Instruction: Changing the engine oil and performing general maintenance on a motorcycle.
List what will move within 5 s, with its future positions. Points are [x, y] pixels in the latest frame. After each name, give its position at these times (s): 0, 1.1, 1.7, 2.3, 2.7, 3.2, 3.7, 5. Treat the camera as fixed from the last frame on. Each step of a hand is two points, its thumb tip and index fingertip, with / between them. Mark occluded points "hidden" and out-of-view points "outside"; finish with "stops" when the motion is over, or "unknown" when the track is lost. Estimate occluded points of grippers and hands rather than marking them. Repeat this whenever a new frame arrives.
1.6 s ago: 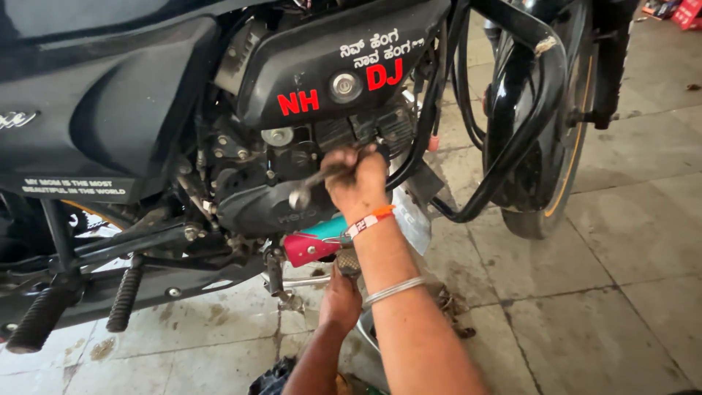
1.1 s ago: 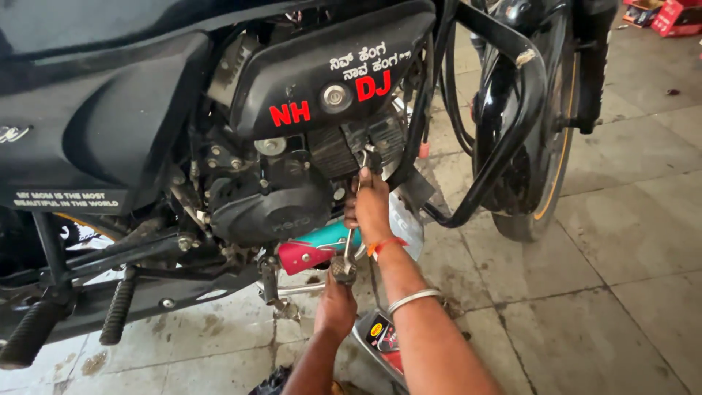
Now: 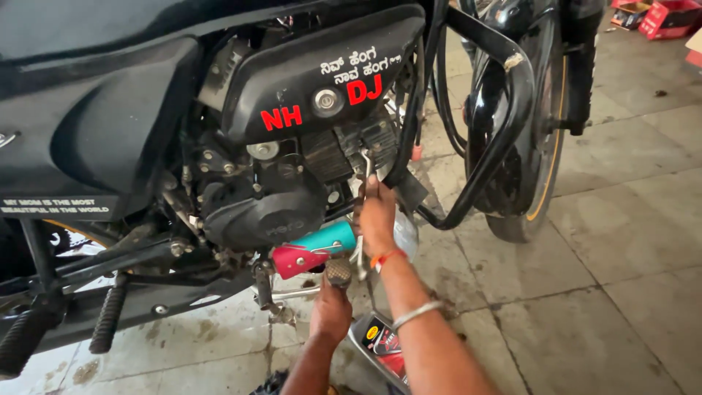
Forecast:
metal ring spanner: [363, 214] [315, 181] [325, 205] [345, 212] [302, 182] [357, 214] [343, 213] [327, 214]
right hand: [371, 171]/[360, 194] [354, 153]/[346, 162] [354, 156]/[342, 172] [356, 172]/[343, 191] [346, 156]/[336, 165] [369, 175]/[352, 192] [357, 169]/[345, 183] [352, 172]/[335, 187]

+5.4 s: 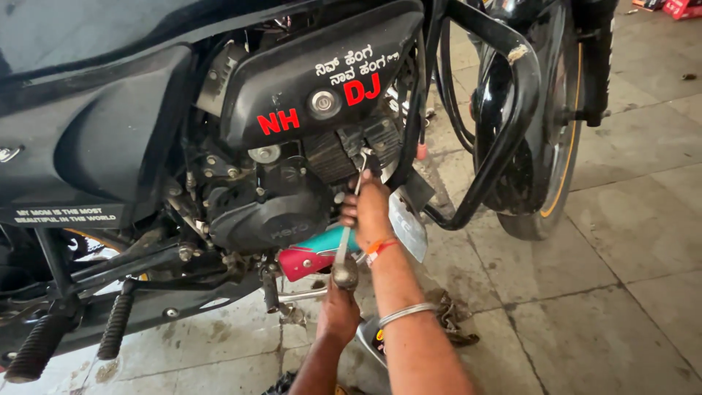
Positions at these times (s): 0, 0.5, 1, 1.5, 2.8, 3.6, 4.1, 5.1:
metal ring spanner: [352, 215] [311, 190] [353, 214] [343, 214] [342, 212] [352, 212] [323, 181] [328, 204]
right hand: [369, 169]/[358, 181] [352, 163]/[342, 171] [360, 175]/[351, 193] [349, 177]/[346, 187] [365, 161]/[351, 175] [364, 164]/[351, 182] [360, 155]/[342, 167] [359, 156]/[348, 171]

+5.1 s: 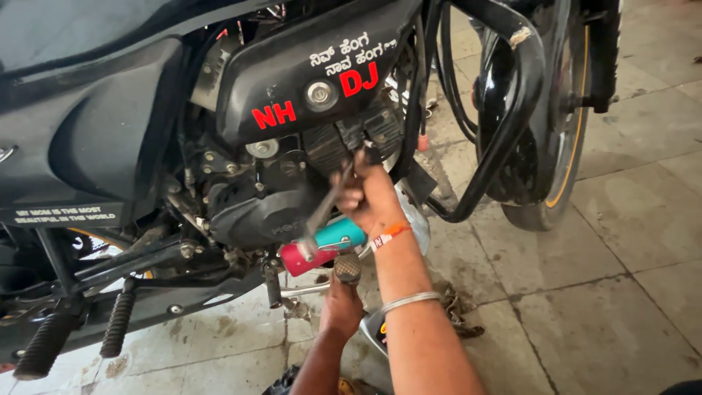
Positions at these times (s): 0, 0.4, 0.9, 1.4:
metal ring spanner: [331, 197] [355, 213] [326, 191] [331, 206]
right hand: [362, 147]/[350, 163] [363, 170]/[351, 182] [360, 155]/[353, 162] [361, 162]/[346, 176]

